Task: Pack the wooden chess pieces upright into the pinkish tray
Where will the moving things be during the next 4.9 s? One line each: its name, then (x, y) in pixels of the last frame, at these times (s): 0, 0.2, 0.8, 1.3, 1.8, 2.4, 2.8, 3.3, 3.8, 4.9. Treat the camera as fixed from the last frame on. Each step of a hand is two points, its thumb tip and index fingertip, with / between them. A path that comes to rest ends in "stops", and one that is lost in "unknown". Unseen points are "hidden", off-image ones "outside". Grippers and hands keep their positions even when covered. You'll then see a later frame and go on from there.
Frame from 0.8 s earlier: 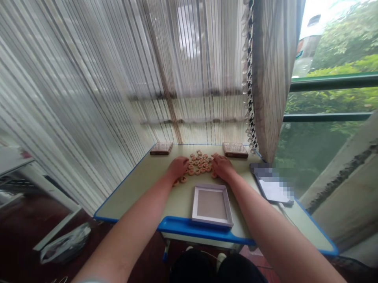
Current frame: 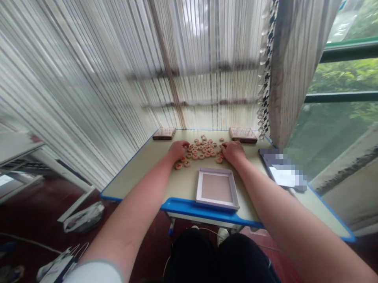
pinkish square tray: (217, 188) (217, 188) (213, 178) (204, 171) (206, 169) (207, 167) (207, 168) (205, 168) (206, 170) (204, 172)
left hand: (182, 149)/(189, 146) (182, 148)/(189, 144) (205, 164)/(204, 164) (201, 157)/(199, 157) (202, 156)/(199, 157) (201, 155)/(200, 156) (202, 158)/(199, 157) (199, 156)/(200, 155) (196, 159)/(199, 158) (194, 161)/(198, 160)
right hand: (223, 146)/(223, 148) (224, 144)/(226, 148) (214, 146)/(214, 145) (222, 149)/(216, 146) (217, 151)/(215, 150) (217, 149)/(219, 152) (226, 146)/(224, 142) (223, 148)/(223, 144) (222, 148)/(225, 144) (211, 164)/(209, 161)

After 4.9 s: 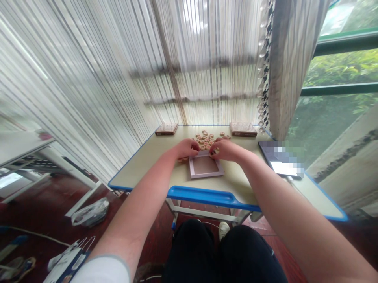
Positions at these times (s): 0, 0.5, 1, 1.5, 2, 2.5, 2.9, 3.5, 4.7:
left hand: (196, 154)/(199, 153) (189, 141)/(191, 138) (189, 142)/(192, 140) (191, 149)/(192, 147) (194, 149)/(191, 144) (196, 140)/(195, 136) (201, 141)/(197, 136) (201, 139)/(200, 139) (200, 150)/(199, 150)
right hand: (212, 157)/(210, 154) (211, 154)/(207, 145) (211, 151)/(208, 152) (209, 150)/(206, 151) (208, 149)/(206, 151) (206, 149)/(203, 138) (205, 146)/(201, 138) (206, 145)/(204, 142) (210, 155)/(212, 155)

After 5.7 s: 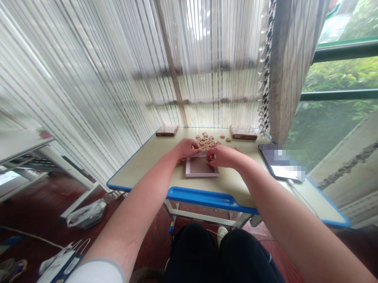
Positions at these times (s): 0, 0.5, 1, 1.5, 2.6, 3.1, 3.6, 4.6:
left hand: (201, 151)/(200, 152) (201, 150)/(199, 152) (201, 150)/(199, 152) (194, 145)/(194, 144) (199, 144)/(198, 148) (195, 141)/(194, 141) (193, 136)/(195, 144) (190, 149)/(191, 144)
right hand: (212, 163)/(209, 161) (213, 162)/(209, 161) (213, 163)/(209, 161) (216, 148)/(215, 144) (227, 147)/(225, 144) (225, 139)/(224, 140) (222, 143)/(220, 141) (224, 145)/(222, 144)

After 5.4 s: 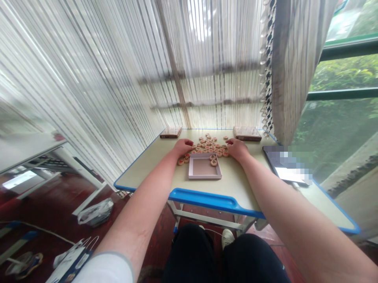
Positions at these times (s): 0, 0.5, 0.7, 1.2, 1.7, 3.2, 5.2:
left hand: (194, 148)/(193, 144) (192, 148)/(193, 143) (190, 146)/(192, 143) (190, 143)/(192, 139) (206, 154)/(207, 151) (206, 155)/(207, 153) (208, 141)/(207, 143)
right hand: (229, 145)/(226, 143) (230, 144)/(228, 142) (224, 146)/(224, 145) (226, 148)/(226, 146) (222, 144)/(226, 142) (212, 156)/(212, 152) (224, 137)/(223, 129)

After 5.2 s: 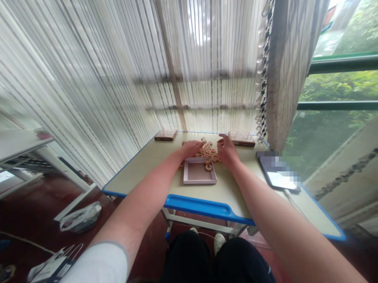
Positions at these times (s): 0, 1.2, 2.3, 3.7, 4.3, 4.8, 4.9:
left hand: (204, 145)/(203, 148) (201, 148)/(200, 144) (203, 153)/(202, 152) (201, 162)/(201, 158) (201, 163)/(201, 158) (201, 160)/(201, 157) (199, 153)/(200, 153)
right hand: (220, 143)/(219, 135) (207, 151)/(206, 143) (213, 159)/(217, 159) (209, 169)/(210, 164) (210, 169)/(209, 165) (210, 167)/(209, 162) (211, 161)/(209, 157)

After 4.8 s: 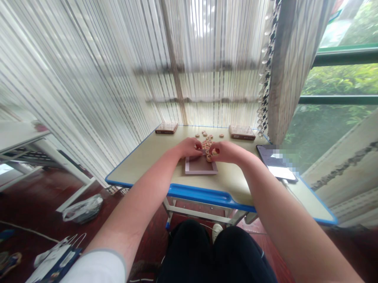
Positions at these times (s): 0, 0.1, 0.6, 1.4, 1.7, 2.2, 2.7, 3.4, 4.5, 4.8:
round wooden chess piece: hidden hidden (205, 134) (206, 135) (203, 137) (200, 166) (206, 167) (211, 165) stops
left hand: (202, 152)/(202, 149) (200, 145)/(201, 145) (193, 134)/(195, 140) (190, 141)/(194, 140) (190, 142)/(194, 141) (190, 143)/(193, 141) (192, 143)/(194, 141) stops
right hand: (211, 158)/(210, 153) (212, 152)/(210, 149) (221, 143)/(217, 138) (204, 137)/(206, 135) (204, 140)/(202, 138) (203, 166)/(199, 165) (207, 166)/(205, 166) (212, 165)/(211, 166) (221, 150)/(221, 147) (221, 151)/(219, 149)

